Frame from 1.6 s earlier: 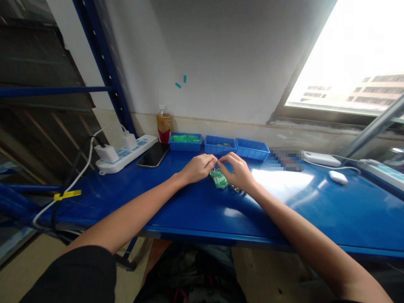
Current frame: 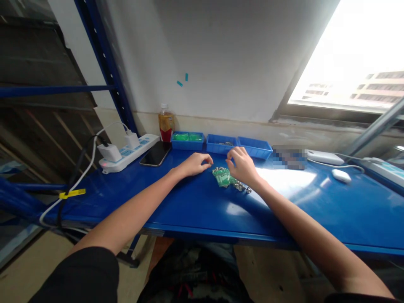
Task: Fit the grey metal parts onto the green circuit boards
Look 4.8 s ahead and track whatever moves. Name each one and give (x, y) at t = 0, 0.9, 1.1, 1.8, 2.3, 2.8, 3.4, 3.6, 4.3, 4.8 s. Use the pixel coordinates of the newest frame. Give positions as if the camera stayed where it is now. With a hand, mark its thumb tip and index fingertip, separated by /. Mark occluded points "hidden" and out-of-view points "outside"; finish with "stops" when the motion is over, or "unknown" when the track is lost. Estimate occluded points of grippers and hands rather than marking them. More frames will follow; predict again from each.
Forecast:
small grey metal part: hidden (219, 162) (219, 159) (221, 160) (227, 153) hidden hidden hidden hidden hidden
left hand: (211, 166)/(212, 166) (219, 167)/(219, 161) (219, 162)/(219, 161) (220, 163)/(220, 161) (214, 163)/(216, 165) (209, 167)/(209, 168) (211, 170)/(208, 169) (215, 165)/(212, 167) (216, 162)/(217, 161) (219, 162)/(220, 162)
right hand: (229, 160)/(228, 160) (221, 161)/(221, 165) (221, 163)/(220, 161) (223, 161)/(222, 163) (230, 153)/(229, 154) (242, 151)/(244, 150) (216, 171)/(216, 167) (216, 170)/(215, 167) (219, 163)/(218, 162) (221, 163)/(219, 162)

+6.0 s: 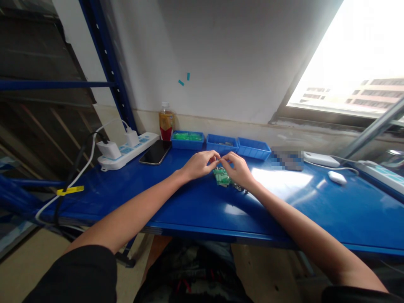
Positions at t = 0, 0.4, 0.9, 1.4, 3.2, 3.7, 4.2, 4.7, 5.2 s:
small green plastic bag: (222, 178) (222, 178) (222, 178) (222, 178) (215, 167) (213, 166) (214, 164) (216, 156) (224, 150)
small grey metal part: (220, 160) (221, 159) (223, 159) (224, 155) (279, 170) (262, 169) hidden hidden hidden
left hand: (220, 163)/(220, 160) (221, 163)/(221, 160) (221, 163)/(223, 160) (222, 158)/(223, 158) (210, 161)/(216, 164) (208, 160)/(214, 163) (207, 158)/(213, 160) (208, 151)/(219, 150) (217, 151)/(220, 160)
right hand: (221, 160)/(221, 164) (221, 158)/(221, 163) (222, 157)/(223, 163) (225, 156)/(224, 156) (282, 168)/(281, 168) (268, 169)/(262, 165) (255, 140)/(250, 135) (234, 144)/(225, 155) (229, 153)/(230, 148)

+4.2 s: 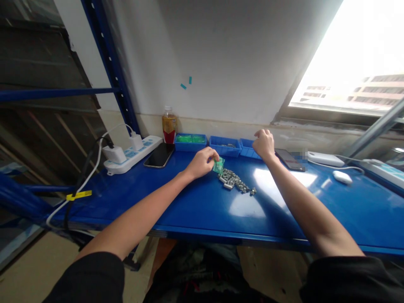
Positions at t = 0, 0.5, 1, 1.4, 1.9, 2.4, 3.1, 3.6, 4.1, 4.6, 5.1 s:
small green plastic bag: (218, 166) (220, 159) (228, 152) (222, 152) (224, 153) (224, 153) (208, 141) (202, 139) hidden hidden hidden
left hand: (211, 160)/(217, 162) (213, 153)/(223, 152) (221, 153)/(224, 161) (218, 152)/(218, 151) (221, 153)/(223, 160) (222, 157)/(223, 155) (205, 142)/(206, 141) (197, 140)/(199, 141) (216, 169)/(222, 168) (217, 176)/(218, 175) (224, 165)/(219, 162)
right hand: (258, 141)/(253, 136) (238, 146)/(229, 157) (233, 155)/(234, 150) (228, 158)/(225, 158) (231, 158)/(224, 156) (229, 154)/(224, 157) (221, 167)/(214, 162) (227, 161)/(223, 158) (235, 171)/(231, 165) (229, 173)/(226, 167) (224, 170)/(221, 166)

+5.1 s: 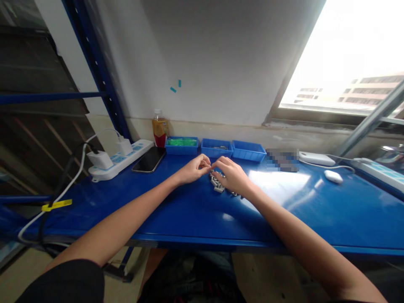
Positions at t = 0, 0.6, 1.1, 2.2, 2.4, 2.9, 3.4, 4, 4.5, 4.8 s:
small grey metal part: (211, 167) (213, 167) (212, 165) (214, 164) (214, 166) (212, 164) (214, 163) (237, 143) hidden hidden
left hand: (213, 168)/(209, 166) (213, 170)/(214, 168) (211, 163)/(212, 169) (213, 170)/(214, 165) (214, 171)/(213, 168) (212, 162)/(211, 170) (214, 169)/(214, 168) (210, 174)/(213, 172) (206, 177)/(208, 176) (207, 172)/(210, 171)
right hand: (214, 173)/(211, 170) (215, 168)/(215, 170) (215, 169)/(213, 167) (216, 165)/(216, 169) (215, 166)/(216, 170) (214, 170)/(213, 167) (216, 165)/(216, 168) (239, 147)/(240, 145) (216, 172)/(216, 170) (211, 176)/(209, 172)

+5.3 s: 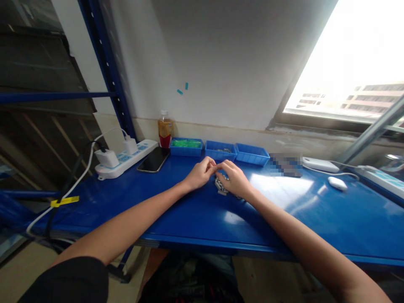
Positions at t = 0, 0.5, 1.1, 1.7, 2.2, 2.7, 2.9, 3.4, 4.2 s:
nearly empty blue bin: (252, 155) (252, 155) (252, 155) (252, 155) (252, 155) (252, 155) (252, 155) (254, 157) (254, 163)
left hand: (218, 167)/(216, 168) (216, 171)/(217, 171) (217, 173)/(218, 169) (216, 168)/(215, 174) (216, 169)/(216, 172) (216, 167)/(215, 171) (210, 159)/(209, 156) (208, 157)/(207, 149) (208, 165)/(214, 157)
right hand: (218, 173)/(216, 172) (219, 169)/(219, 173) (220, 169)/(219, 173) (219, 171)/(217, 171) (219, 170)/(218, 170) (224, 164)/(222, 165) (242, 150)/(242, 149) (236, 159)/(236, 154) (232, 166)/(233, 159)

